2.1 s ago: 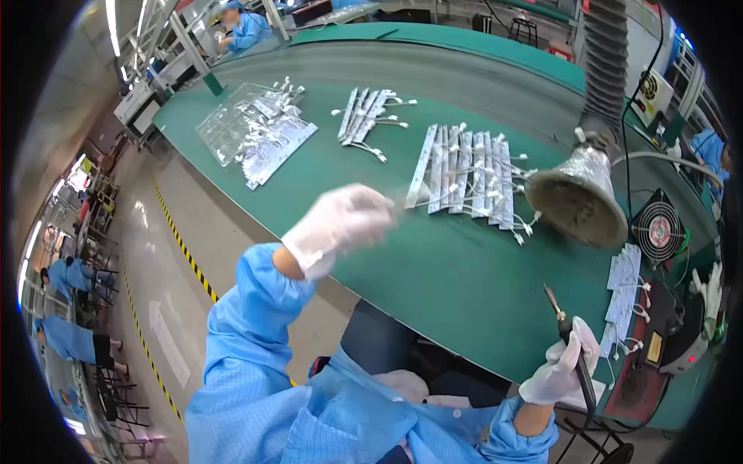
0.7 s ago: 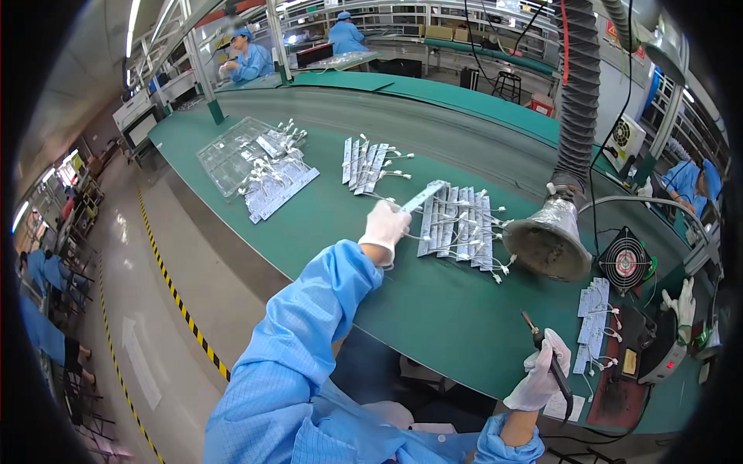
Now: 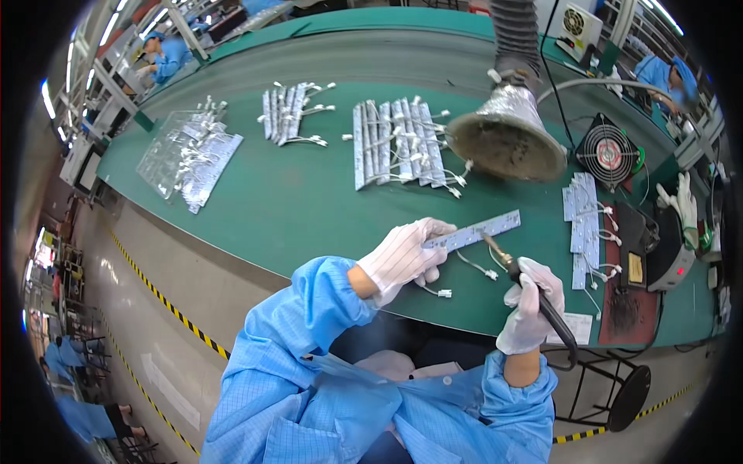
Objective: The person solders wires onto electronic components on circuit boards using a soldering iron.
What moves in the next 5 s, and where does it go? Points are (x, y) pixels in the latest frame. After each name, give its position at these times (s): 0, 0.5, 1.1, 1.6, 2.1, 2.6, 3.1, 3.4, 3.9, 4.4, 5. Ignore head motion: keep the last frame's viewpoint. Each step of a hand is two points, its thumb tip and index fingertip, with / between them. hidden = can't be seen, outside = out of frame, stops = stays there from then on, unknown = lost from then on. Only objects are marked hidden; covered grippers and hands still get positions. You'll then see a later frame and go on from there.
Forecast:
soldering iron with black handle: (522, 280) (499, 290) (507, 291) (503, 294) (512, 292) (524, 290) (511, 292) (509, 292) (512, 294) (510, 294) (533, 286)
LED circuit strip with white wires: (464, 237) (469, 237) (468, 237) (469, 237) (464, 237) (449, 263) (445, 258) (446, 259) (445, 257) (445, 257) (433, 283)
left hand: (442, 255)/(447, 230) (446, 256)/(452, 237) (448, 254)/(449, 232) (446, 256)/(450, 231) (444, 266)/(443, 235) (463, 273)/(452, 252) (460, 263)/(445, 251) (459, 264)/(445, 250) (459, 262)/(445, 250) (459, 262)/(445, 250) (480, 269)/(466, 228)
right hand: (528, 281)/(525, 263) (500, 293)/(496, 275) (507, 295)/(505, 278) (500, 297)/(498, 277) (507, 294)/(510, 280) (526, 289)/(523, 274) (512, 296)/(511, 281) (509, 297)/(507, 283) (510, 296)/(512, 286) (512, 299)/(508, 284) (538, 286)/(540, 283)

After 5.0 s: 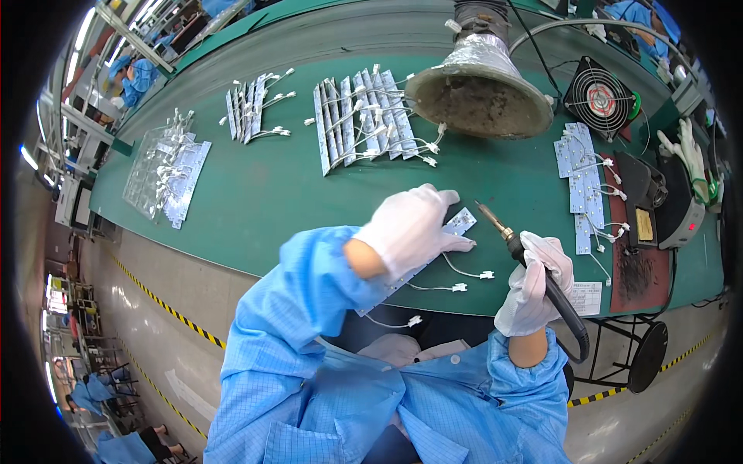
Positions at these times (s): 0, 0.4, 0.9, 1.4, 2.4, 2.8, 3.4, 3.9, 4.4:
soldering iron with black handle: (526, 258) (515, 263) (511, 263) (516, 265) (518, 264) (529, 259) (531, 247) (519, 242) (524, 245)
LED circuit strip with white wires: (418, 262) (407, 260) (408, 260) (405, 258) (402, 261) (383, 258) (235, 112) hidden hidden
bunch of wired LED circuit strips: (246, 109) (246, 109) (246, 109) (246, 109) (246, 109) (246, 109) (246, 109) (245, 91) (276, 49)
left hand: (467, 242)/(447, 198) (451, 230)/(446, 212) (451, 231)/(444, 213) (445, 228)/(441, 211) (444, 229)/(431, 200) (366, 291)/(371, 262) (243, 118)/(242, 120) (279, 116)/(258, 95) (301, 54)/(282, 47)
right hand: (533, 255)/(533, 254) (515, 267)/(516, 256) (513, 270)/(509, 256) (517, 266)/(515, 256) (520, 266)/(518, 252) (528, 256)/(527, 241) (534, 247)/(530, 234) (521, 234)/(517, 223) (528, 247)/(533, 232)

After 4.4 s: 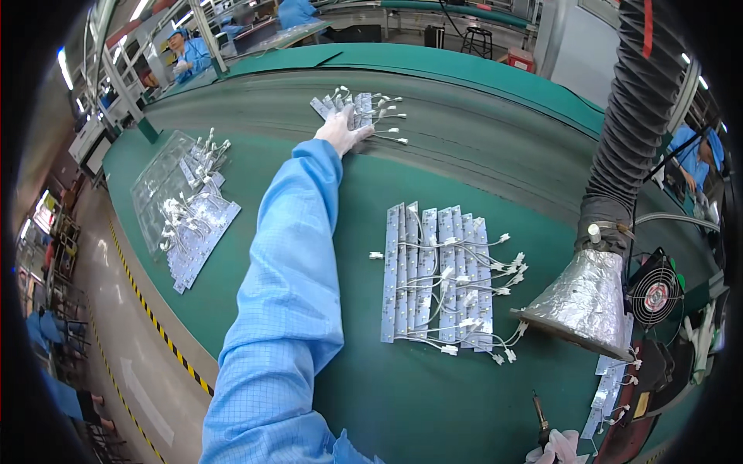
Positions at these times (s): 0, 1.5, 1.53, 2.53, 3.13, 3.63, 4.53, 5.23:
soldering iron with black handle: (546, 441) (546, 435) (546, 434) (553, 433) (519, 462) (518, 463) (516, 463) (535, 460)
bunch of wired LED circuit strips: (346, 114) (304, 158) stops
LED circuit strip with white wires: (390, 273) (388, 271) (390, 264) (478, 423) (495, 415) (496, 415) (498, 414) (484, 431)
left hand: (369, 128)/(349, 108) (406, 301)/(370, 271) (408, 299)/(373, 271) (451, 432)/(460, 404) (464, 421)/(477, 399) unknown
right hand: (549, 446)/(556, 429) (545, 430)/(551, 416) (544, 429)/(550, 415) (547, 427)/(561, 415) (516, 461)/(525, 453) (516, 460)/(524, 454) (512, 459)/(521, 455) (535, 460)/(539, 453)

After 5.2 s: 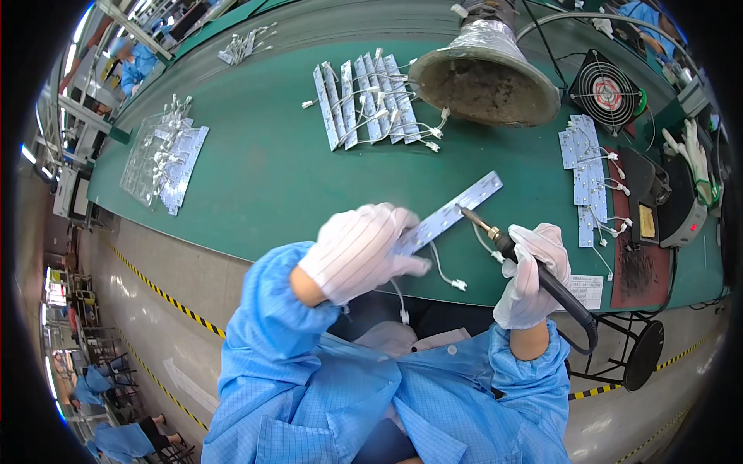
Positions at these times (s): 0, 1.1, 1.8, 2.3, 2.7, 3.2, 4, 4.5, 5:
LED circuit strip with white wires: (441, 219) (437, 214) (435, 214) (424, 226) (410, 247) stops
left hand: (419, 255)/(410, 217) (448, 224)/(435, 206) (445, 221)/(434, 205) (438, 228)/(421, 214) (455, 209)/(433, 179) (458, 220)/(451, 201) (459, 220)/(450, 203) (457, 217)/(446, 201) (457, 217)/(444, 199)

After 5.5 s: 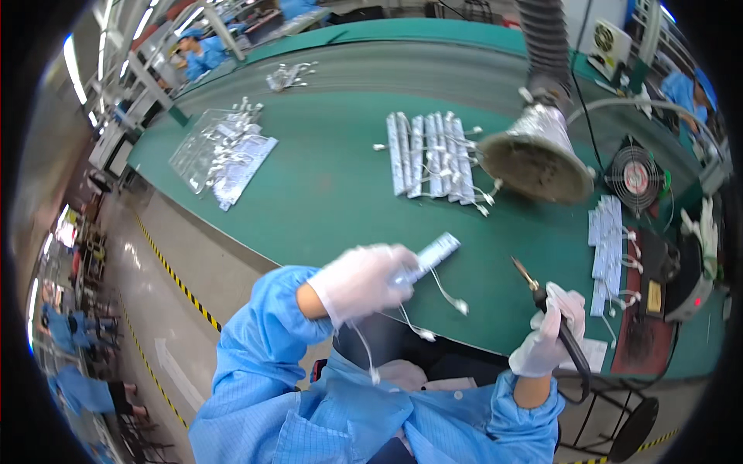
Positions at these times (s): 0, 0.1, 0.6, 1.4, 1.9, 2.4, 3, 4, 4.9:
soldering iron with black handle: (549, 311) (546, 307) (549, 296) (557, 293) (564, 295) (535, 317) (521, 314) (519, 315) (539, 313)
LED circuit strip with white wires: (401, 278) (358, 217) (312, 151) stops
LED circuit strip with white wires: (395, 154) (395, 154) (395, 154) (373, 127) (449, 273) (500, 254) (499, 255) (502, 251) (475, 260)
left hand: (403, 288)/(406, 260) (369, 225)/(363, 209) (331, 156)/(323, 153) (375, 149)/(375, 154) (411, 291)/(418, 252) (471, 277)/(467, 256) (474, 275)/(473, 259) (474, 272)/(473, 257) (480, 269)/(474, 252)
right hand: (551, 307)/(550, 293) (552, 305)/(550, 294) (550, 291)/(549, 278) (557, 290)/(564, 272) (566, 296)/(566, 282) (537, 313)/(538, 304) (522, 316)/(522, 301) (520, 319)/(518, 303) (542, 313)/(545, 303)

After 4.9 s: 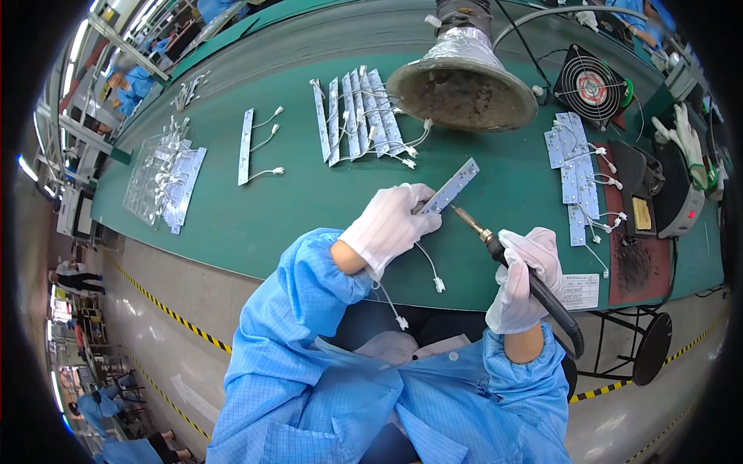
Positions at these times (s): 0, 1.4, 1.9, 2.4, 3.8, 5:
soldering iron with black handle: (511, 261) (496, 261) (493, 260) (490, 260) (506, 258) (508, 263)
LED circuit strip with white wires: (426, 213) (423, 212) (424, 213) (424, 212) (404, 245) (402, 246)
left hand: (437, 222)/(427, 204) (433, 220)/(428, 203) (433, 219)/(430, 202) (432, 220)/(430, 204) (443, 225)/(444, 202) (442, 226)/(438, 201)
right hand: (515, 260)/(516, 249) (495, 261)/(493, 245) (492, 266)/(488, 247) (491, 266)/(488, 247) (511, 261)/(509, 243) (517, 266)/(509, 252)

